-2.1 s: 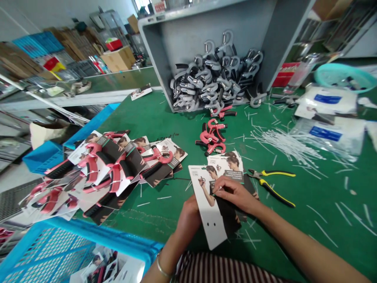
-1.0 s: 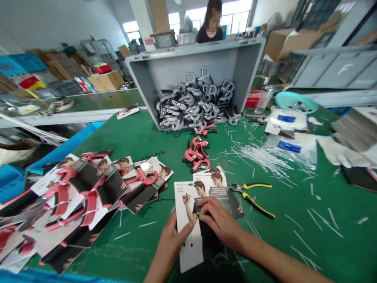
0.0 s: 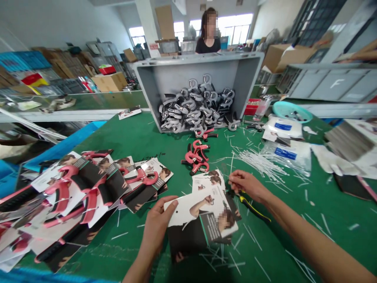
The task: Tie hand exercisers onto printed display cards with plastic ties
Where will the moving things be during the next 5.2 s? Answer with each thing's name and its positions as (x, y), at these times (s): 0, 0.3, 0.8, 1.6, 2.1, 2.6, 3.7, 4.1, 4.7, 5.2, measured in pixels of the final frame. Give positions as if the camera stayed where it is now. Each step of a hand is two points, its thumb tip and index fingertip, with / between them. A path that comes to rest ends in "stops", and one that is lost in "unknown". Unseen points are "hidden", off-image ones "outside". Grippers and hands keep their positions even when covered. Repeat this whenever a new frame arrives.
printed display card: (199, 221) (206, 227) (205, 231) (212, 240) (206, 244) (209, 246) (203, 191) (212, 196) (210, 201) (208, 204)
pink and black hand exerciser: (198, 149) (198, 149) (198, 149) (198, 149) (198, 149) (198, 149) (198, 149) (196, 149) (233, 154) (210, 192)
white plastic tie: (232, 167) (226, 176) (219, 205) (211, 205) (202, 208) (197, 216) hidden hidden hidden hidden
left hand: (180, 203)/(179, 199) (185, 210)/(187, 207) (190, 206)/(191, 205) (191, 224)/(193, 226) (192, 224)/(199, 221) (192, 227)/(197, 230) (196, 207)/(195, 201) (205, 214)/(199, 205) (194, 200)/(187, 183) (200, 194)/(201, 187)
right hand: (230, 177)/(231, 180) (222, 184)/(225, 187) (206, 204)/(207, 206) (203, 210)/(204, 211) (199, 212)/(200, 213) (201, 216)/(198, 218) (221, 157)/(217, 157) (197, 150)/(192, 149) (230, 151)/(232, 144) (221, 191)/(211, 185)

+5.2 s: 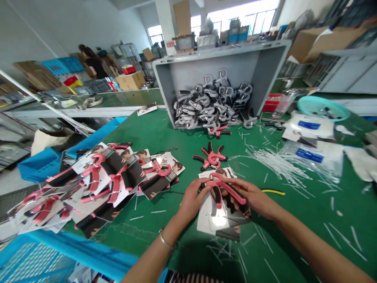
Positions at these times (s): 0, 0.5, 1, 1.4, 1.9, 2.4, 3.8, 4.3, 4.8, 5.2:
pink and black hand exerciser: (220, 188) (220, 197) (220, 198) (220, 198) (221, 198) (220, 194) stops
left hand: (210, 189)/(212, 183) (215, 188)/(220, 185) (220, 191)/(222, 191) (219, 192)/(222, 192) (220, 195)/(223, 196) (224, 203)/(227, 205) (211, 210)/(214, 209) (211, 210)/(213, 207) (211, 210)/(212, 206) (212, 213)/(214, 207)
right hand: (232, 188)/(221, 182) (225, 204)/(223, 205) (223, 197)/(218, 198) (223, 198)/(218, 198) (222, 196)/(220, 199) (222, 190)/(220, 187) (217, 209)/(216, 211) (219, 210)/(220, 215) stops

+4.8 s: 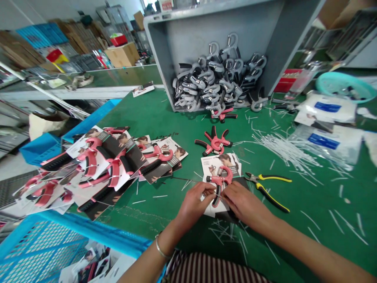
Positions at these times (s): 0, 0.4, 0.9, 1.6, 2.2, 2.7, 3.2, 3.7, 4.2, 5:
printed display card: (224, 186) (224, 186) (224, 186) (224, 186) (225, 180) (222, 181) (222, 161) (218, 165) (215, 168) (216, 164)
pink and black hand exerciser: (223, 180) (223, 180) (223, 180) (223, 180) (223, 170) (221, 176) (221, 160) (218, 165) (217, 168) (217, 164)
yellow and black cutting pliers: (263, 184) (263, 184) (263, 184) (263, 184) (263, 184) (262, 186) (277, 186) (246, 186) (242, 179) (230, 226)
left hand: (214, 196)/(215, 192) (215, 198)/(217, 193) (216, 199)/(217, 194) (215, 197)/(218, 199) (208, 187)/(207, 183) (207, 187)/(204, 184) (220, 174)/(216, 172) (212, 173)/(209, 174) (210, 175)/(208, 177) (208, 170)/(208, 173)
right hand: (222, 196)/(222, 200) (222, 197)/(221, 199) (223, 199)/(221, 200) (219, 198)/(223, 200) (216, 188)/(213, 192) (250, 195)/(252, 176) (283, 181)/(265, 191) (248, 194)/(239, 185) (245, 182)/(236, 165) (239, 233)/(230, 226)

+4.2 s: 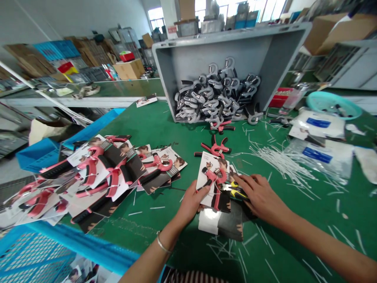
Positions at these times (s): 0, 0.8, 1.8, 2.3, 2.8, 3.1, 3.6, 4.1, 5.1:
printed display card: (213, 181) (213, 177) (200, 168) (232, 158) (153, 132) stops
printed display card: (221, 208) (221, 208) (221, 208) (221, 208) (221, 208) (224, 207) (220, 190) (217, 184) (220, 185)
pink and black hand exerciser: (216, 179) (215, 175) (200, 167) (233, 160) (152, 131) stops
yellow and black cutting pliers: (240, 191) (229, 242) (224, 208) (245, 208) (264, 209) (275, 210) stops
white plastic tie: hidden hidden hidden hidden hidden hidden (249, 144) (252, 159) (239, 170)
left hand: (209, 187)/(206, 189) (207, 182)/(206, 185) (201, 185)/(198, 176) (210, 180)/(210, 176) (174, 173)/(174, 170) (207, 206)/(202, 197) (207, 187)/(203, 189) (204, 186)/(201, 180) (217, 186)/(211, 175)
right hand: (243, 194)/(234, 177) (238, 250)/(228, 242) (220, 208)/(219, 203) unknown

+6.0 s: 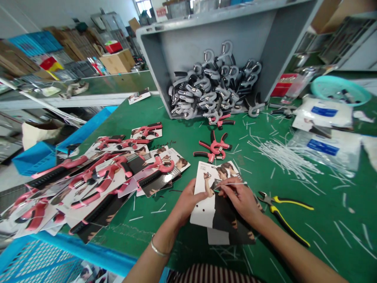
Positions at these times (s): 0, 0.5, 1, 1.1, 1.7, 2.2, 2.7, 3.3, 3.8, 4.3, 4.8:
white plastic tie: (231, 185) (224, 183) (216, 186) (216, 185) (215, 187) (217, 187) (214, 189) (213, 191) stops
left hand: (209, 190)/(207, 180) (210, 190)/(208, 183) (200, 208)/(203, 208) (201, 209)/(208, 208) (210, 216)/(220, 207) (212, 211)/(223, 208) (206, 202)/(212, 198) (205, 205)/(211, 204) (203, 207)/(208, 206) (205, 207)/(210, 205) (202, 208)/(206, 209)
right hand: (223, 185)/(220, 186) (213, 185)/(212, 187) (215, 188)/(214, 189) (217, 187)/(216, 188) (217, 186)/(216, 187) (220, 183)/(219, 184) (218, 189)/(215, 188) (217, 190)/(213, 190) (216, 191)/(213, 192) (218, 192)/(213, 191) (216, 195)/(210, 194)

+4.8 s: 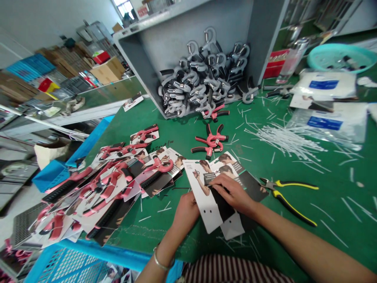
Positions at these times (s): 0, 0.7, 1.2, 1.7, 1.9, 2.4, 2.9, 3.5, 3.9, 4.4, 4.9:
printed display card: (209, 193) (206, 192) (205, 191) (206, 189) (208, 190) (204, 190) (220, 186) (211, 193) (214, 192) (220, 191) (228, 202)
white plastic tie: hidden hidden hidden hidden hidden hidden hidden (267, 134) (268, 132) (275, 137) (225, 176)
left hand: (203, 201)/(208, 201) (201, 197)/(205, 193) (198, 200)/(200, 203) (201, 194)/(205, 191) (203, 194)/(207, 190) (199, 193)/(194, 181) (214, 189)/(209, 178) (191, 180)/(190, 176) (196, 181)/(195, 179) (201, 185)/(199, 179) (203, 178)/(209, 180)
right hand: (215, 187)/(210, 187) (216, 186)/(211, 185) (215, 188)/(210, 187) (212, 190)/(206, 188) (212, 191)/(209, 192) (225, 184)/(221, 187) (264, 136)/(264, 138) (268, 132)/(266, 134) (268, 128)/(267, 132) (276, 122)/(276, 123) (229, 178)/(229, 180)

